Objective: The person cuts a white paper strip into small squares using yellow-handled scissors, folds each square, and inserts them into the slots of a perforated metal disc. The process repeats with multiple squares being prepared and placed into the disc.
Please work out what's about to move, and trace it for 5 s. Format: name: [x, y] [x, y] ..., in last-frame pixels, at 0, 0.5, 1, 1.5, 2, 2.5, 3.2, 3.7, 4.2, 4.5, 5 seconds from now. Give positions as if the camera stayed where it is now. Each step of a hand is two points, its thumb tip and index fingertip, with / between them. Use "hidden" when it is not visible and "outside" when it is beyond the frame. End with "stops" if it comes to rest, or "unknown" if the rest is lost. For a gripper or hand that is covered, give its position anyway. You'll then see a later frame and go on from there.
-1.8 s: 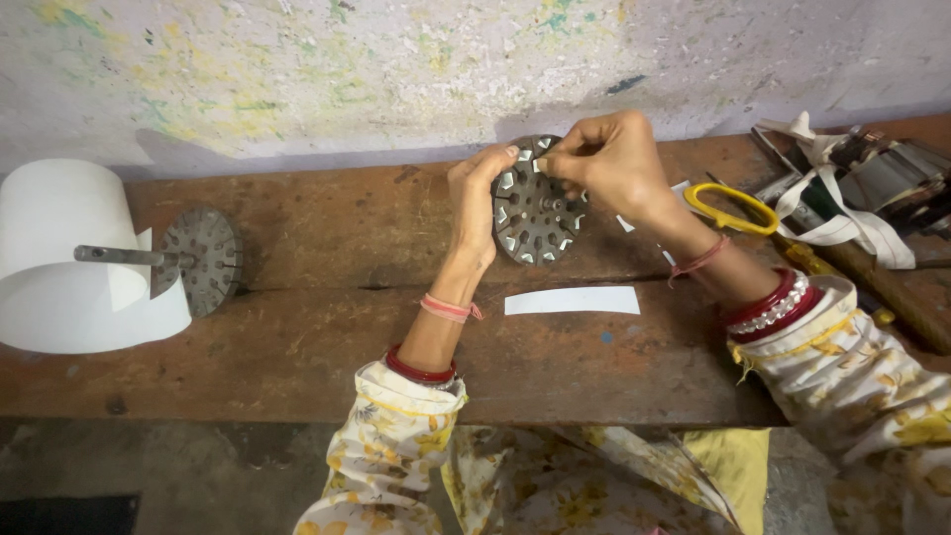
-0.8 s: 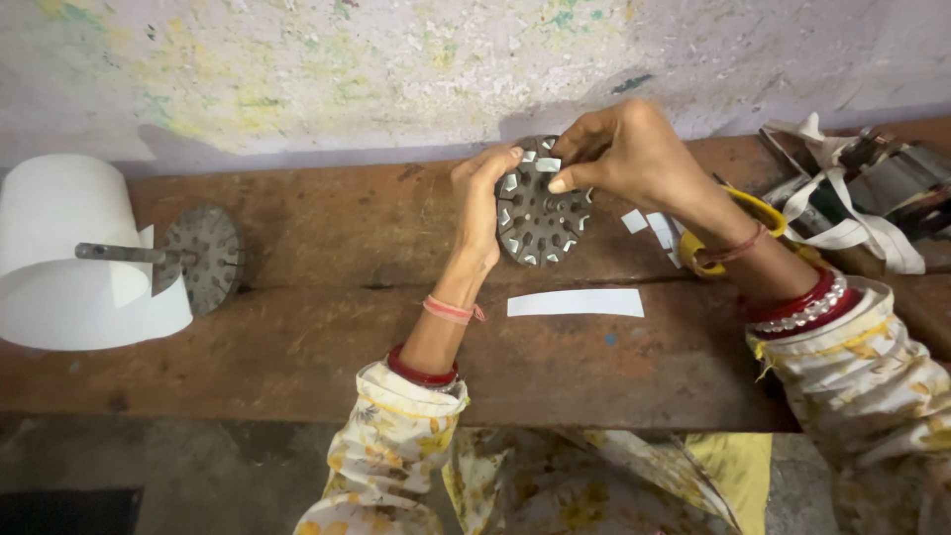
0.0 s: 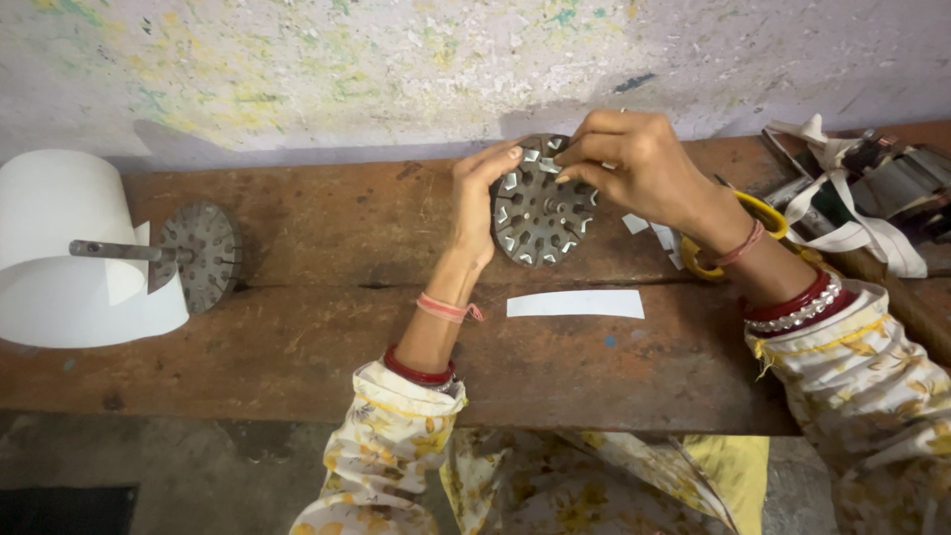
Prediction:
right hand: [566, 175]/[560, 159] [559, 181]/[556, 165] [557, 180]/[551, 167] [550, 178]/[557, 155] [552, 169]/[554, 166] [553, 177]/[552, 168] [548, 184]/[552, 160] [544, 175]/[556, 165] [548, 174]/[564, 158] [544, 170]/[565, 158] [546, 180]/[543, 166]

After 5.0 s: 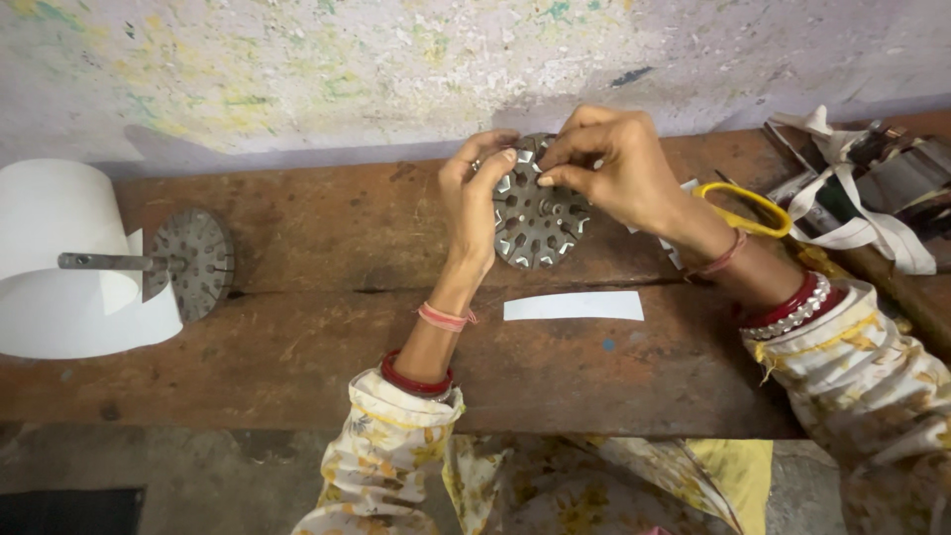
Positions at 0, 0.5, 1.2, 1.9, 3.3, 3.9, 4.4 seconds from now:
left hand: [508, 156]/[516, 139] [505, 158]/[519, 152] [543, 178]/[511, 133] [520, 172]/[492, 152] [503, 175]/[495, 136] [506, 175]/[506, 140] [502, 175]/[502, 143]
right hand: [544, 176]/[541, 162] [545, 170]/[543, 163] [546, 196]/[529, 129] [535, 185]/[529, 137] [547, 182]/[544, 166] [537, 178]/[547, 165] [546, 172]/[550, 154]

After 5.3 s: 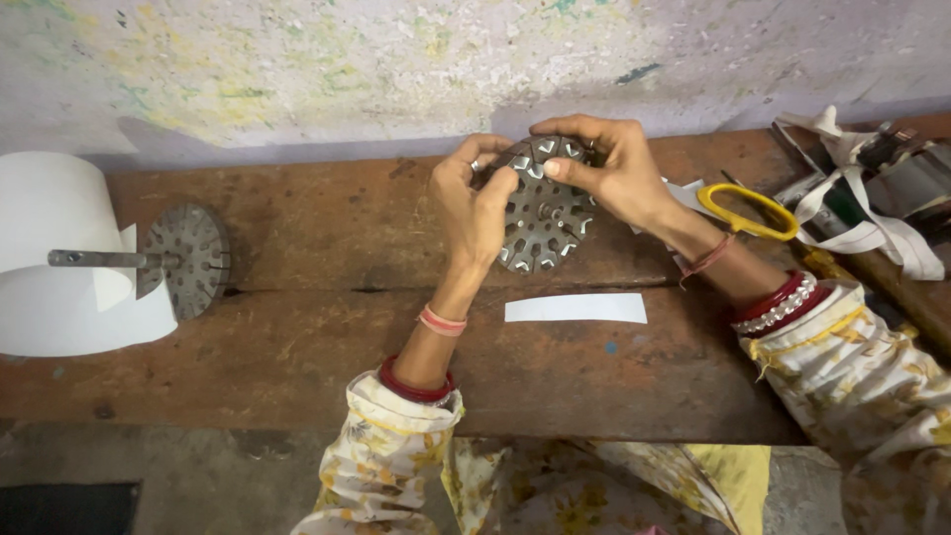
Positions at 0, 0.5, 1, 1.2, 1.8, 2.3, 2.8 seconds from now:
slotted metal disc with white paper inserts: [541, 205] [542, 205] [542, 205] [542, 206] [528, 219] stops
white paper strip: [575, 308] [575, 308] [575, 308] [575, 308] [575, 308] [608, 307] [601, 257]
left hand: [510, 167]/[513, 149] [517, 166]/[512, 143] [540, 170]/[514, 139] [543, 166]/[513, 131] [630, 259]/[628, 254] [598, 329]/[610, 277] [606, 278]/[621, 229]
right hand: [535, 164]/[526, 125] [546, 153]/[525, 129] [543, 158]/[524, 128] [553, 161]/[530, 126] [659, 156]/[658, 147] [679, 197]/[685, 166] [702, 242]/[703, 191]

